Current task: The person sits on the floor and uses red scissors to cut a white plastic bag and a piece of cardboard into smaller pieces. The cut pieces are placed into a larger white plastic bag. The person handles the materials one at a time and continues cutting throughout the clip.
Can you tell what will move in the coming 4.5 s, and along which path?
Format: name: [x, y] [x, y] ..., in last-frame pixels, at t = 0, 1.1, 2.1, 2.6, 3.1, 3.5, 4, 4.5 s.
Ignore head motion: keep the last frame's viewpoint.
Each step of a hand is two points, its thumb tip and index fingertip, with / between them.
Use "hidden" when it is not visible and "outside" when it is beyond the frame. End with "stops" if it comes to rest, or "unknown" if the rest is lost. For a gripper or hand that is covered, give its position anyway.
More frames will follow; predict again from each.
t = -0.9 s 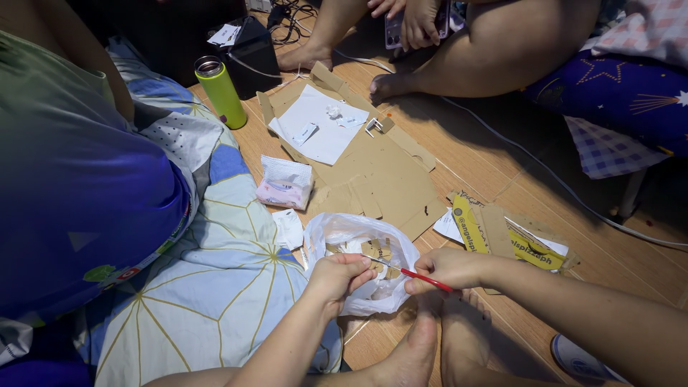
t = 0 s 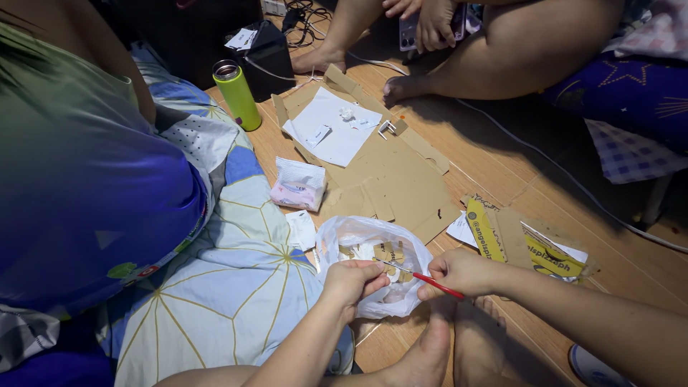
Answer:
left hand: [379, 266]/[379, 268] [378, 270]/[382, 273] [372, 270]/[373, 272] [353, 253]/[351, 250] [356, 279]/[353, 279] [345, 265]/[342, 259] [367, 265]/[366, 262] [366, 266]/[366, 264]
right hand: [421, 298]/[452, 288] [419, 300]/[450, 294] [396, 286]/[431, 293] [408, 283]/[442, 289] [421, 281]/[451, 290] [418, 281]/[450, 295] [403, 280]/[437, 299] [412, 290]/[445, 293]

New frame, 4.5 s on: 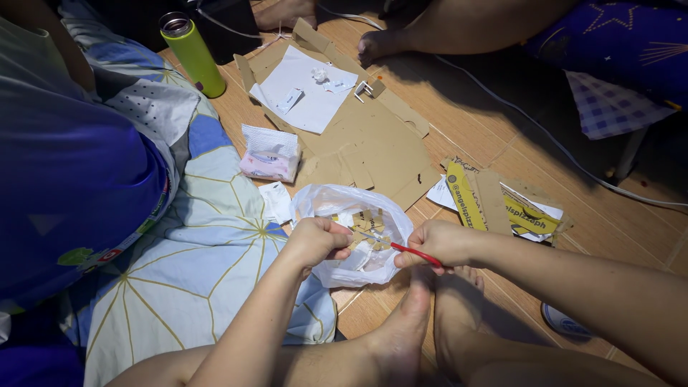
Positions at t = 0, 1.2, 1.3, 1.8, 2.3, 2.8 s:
left hand: [348, 239]/[347, 236] [356, 243]/[345, 233] [349, 241]/[342, 234] [348, 241]/[344, 236] [347, 229]/[344, 232] [354, 243]/[353, 256]

